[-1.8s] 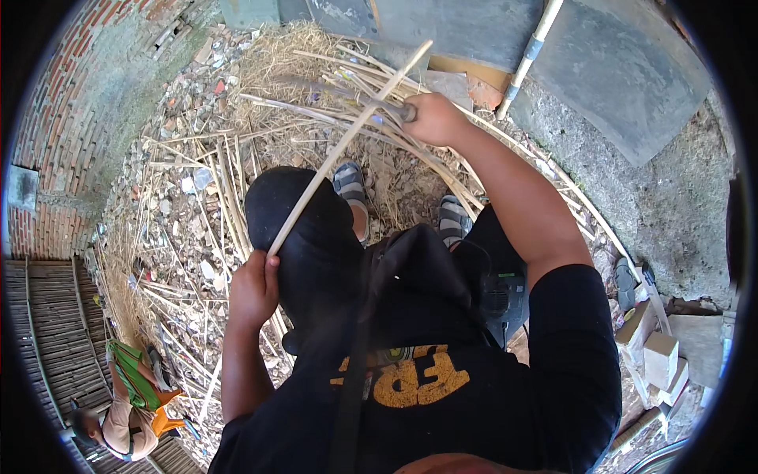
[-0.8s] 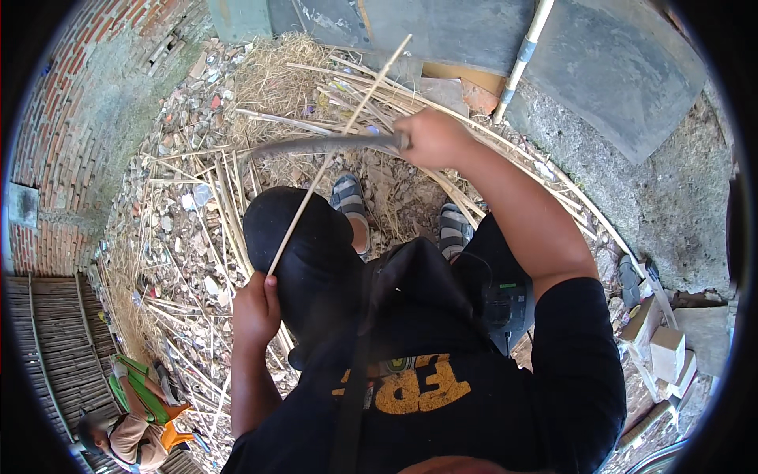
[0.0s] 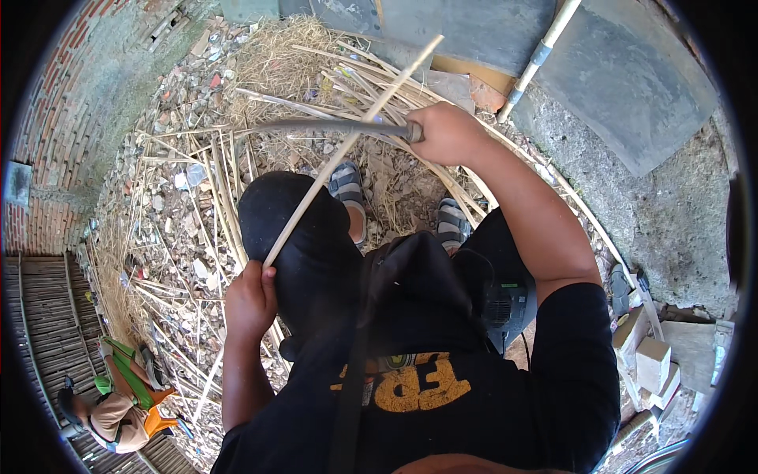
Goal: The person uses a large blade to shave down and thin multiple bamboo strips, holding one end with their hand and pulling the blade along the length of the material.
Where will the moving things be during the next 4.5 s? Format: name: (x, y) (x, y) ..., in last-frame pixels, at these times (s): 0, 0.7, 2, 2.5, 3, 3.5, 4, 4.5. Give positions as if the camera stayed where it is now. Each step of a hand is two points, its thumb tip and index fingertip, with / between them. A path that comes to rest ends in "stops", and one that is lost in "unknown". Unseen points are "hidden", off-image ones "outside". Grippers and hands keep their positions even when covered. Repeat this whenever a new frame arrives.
long pale bamboo strip: (303, 205) (306, 210) (305, 208) (305, 203) (302, 205) (302, 209) (288, 202) (287, 201)
machete with wooden handle: (341, 126) (361, 103) (356, 130) (360, 134) (403, 80) (409, 80) (386, 71) (337, 125)
left hand: (270, 265)/(262, 276) (267, 265)/(260, 278) (267, 267)/(259, 279) (269, 265)/(263, 278) (269, 267)/(260, 278) (268, 268)/(258, 278) (258, 275)/(253, 288) (247, 280)/(253, 287)
right hand: (421, 141)/(419, 134) (426, 133)/(427, 126) (424, 137)/(423, 125) (431, 138)/(428, 130) (439, 118)/(439, 111) (443, 114)/(444, 103) (434, 116)/(437, 102) (400, 148)/(398, 129)

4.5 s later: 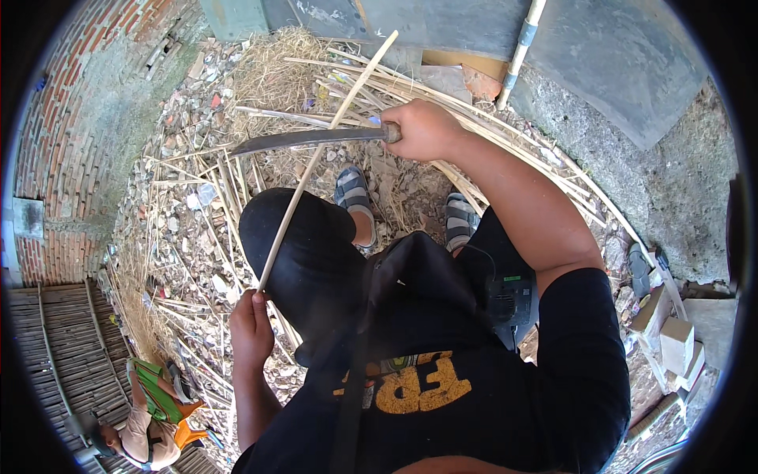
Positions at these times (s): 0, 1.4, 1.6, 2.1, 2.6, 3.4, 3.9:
long pale bamboo strip: (288, 214) (299, 213) stops
machete with wooden handle: (326, 135) (325, 154) (349, 99) (354, 95) (362, 103) (338, 126) (327, 138)
left hand: (256, 293)/(264, 299) (275, 278)/(269, 293) (274, 276)/(269, 292) stops
right hand: (391, 149)/(387, 131) (385, 158)/(382, 145) (402, 129)/(404, 113) (414, 123)/(419, 105) (428, 108)/(433, 96) (414, 139)/(413, 123) (396, 146)/(390, 135)

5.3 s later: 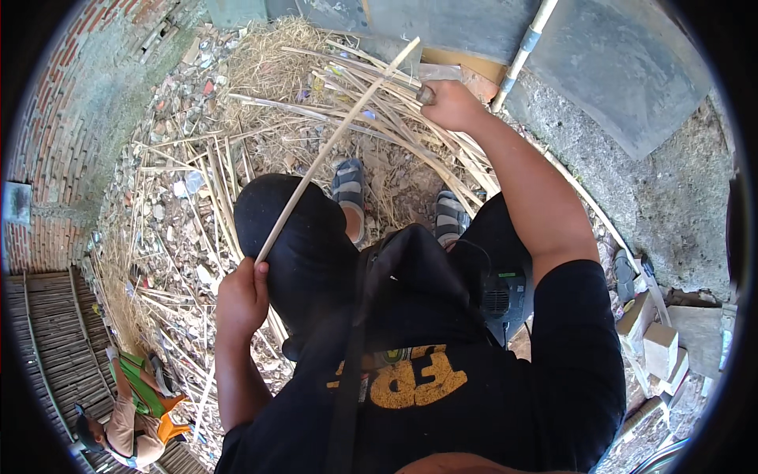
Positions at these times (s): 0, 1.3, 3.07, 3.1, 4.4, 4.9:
machete with wooden handle: (385, 77) (373, 86) (341, 119) (343, 108) (336, 101) (334, 95)
left hand: (263, 261)/(255, 280) (255, 283)/(252, 300) (253, 282)/(249, 291) (253, 280)/(248, 289) (257, 280)/(252, 291) (259, 280)/(251, 290)
right hand: (425, 105)/(422, 96) (419, 115)/(414, 104) (415, 127)/(410, 114) (414, 127)/(410, 113) (404, 117)/(398, 106) (409, 111)/(403, 105)

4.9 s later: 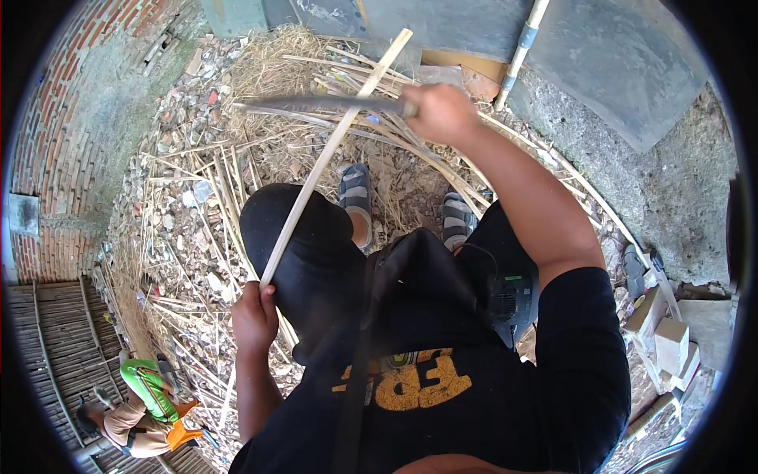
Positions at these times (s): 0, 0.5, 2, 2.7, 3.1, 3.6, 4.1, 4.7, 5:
long pale bamboo strip: (294, 217) (295, 217) (287, 216) (293, 221) (292, 220) (290, 238) (295, 228) (293, 221) (295, 219)
machete with wooden handle: (338, 102) (332, 128) (343, 105) (341, 113) (340, 112) (356, 103) (342, 118) (359, 87) (358, 109)

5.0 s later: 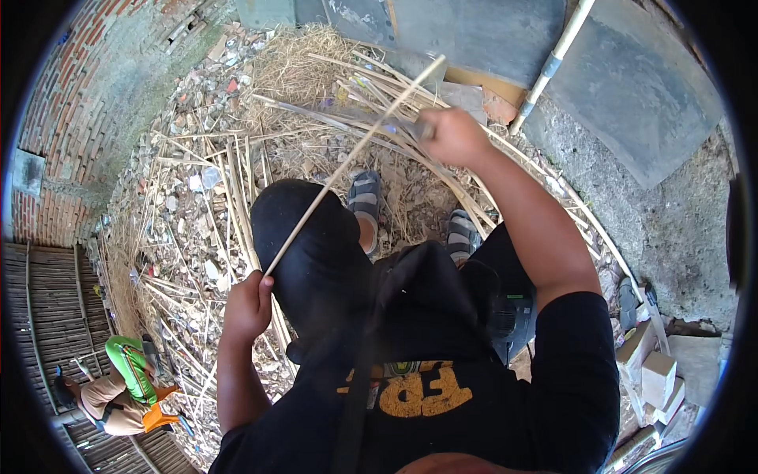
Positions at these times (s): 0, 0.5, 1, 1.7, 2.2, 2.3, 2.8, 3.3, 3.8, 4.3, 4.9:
long pale bamboo strip: (304, 218) (300, 217) (300, 221) (300, 218) (296, 223) (296, 223) (298, 219) (298, 212) (295, 223) (291, 217) (283, 213)
machete with wooden handle: (379, 117) (381, 92) (377, 110) (386, 91) (372, 108) (366, 125) (415, 86) (421, 73) (407, 78) (396, 66) (399, 74)
right hand: (426, 142)/(422, 128) (437, 131)/(434, 120) (432, 140)/(430, 128) (440, 129)/(439, 117) (432, 137)/(428, 124) (434, 139)/(429, 126) (451, 120)/(450, 113) (467, 111)/(463, 96) (469, 111)/(464, 100) (453, 112)/(451, 93) (464, 111)/(458, 98)

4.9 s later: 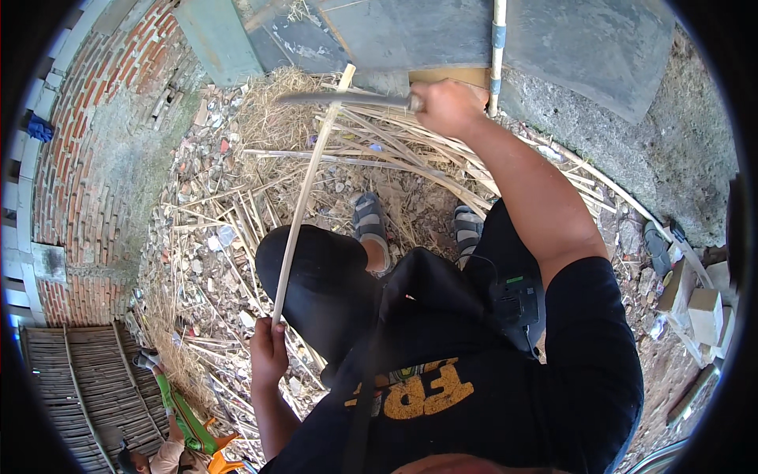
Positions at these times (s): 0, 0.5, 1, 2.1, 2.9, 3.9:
long pale bamboo strip: (289, 252) (297, 248) (298, 259) (305, 253) stops
machete with wooden handle: (355, 98) (369, 67) (372, 83) (334, 142) (325, 168) (337, 122)
left hand: (278, 323)/(277, 329) (281, 322)/(283, 330) (274, 321)/(274, 320) (287, 321)/(290, 328) (290, 317)/(289, 332) (291, 315)/(289, 330)
right hand: (425, 112)/(417, 102) (427, 99)/(422, 83) (436, 105)/(428, 85) (404, 142)/(396, 127) (393, 156)/(387, 145) (403, 134)/(396, 126)

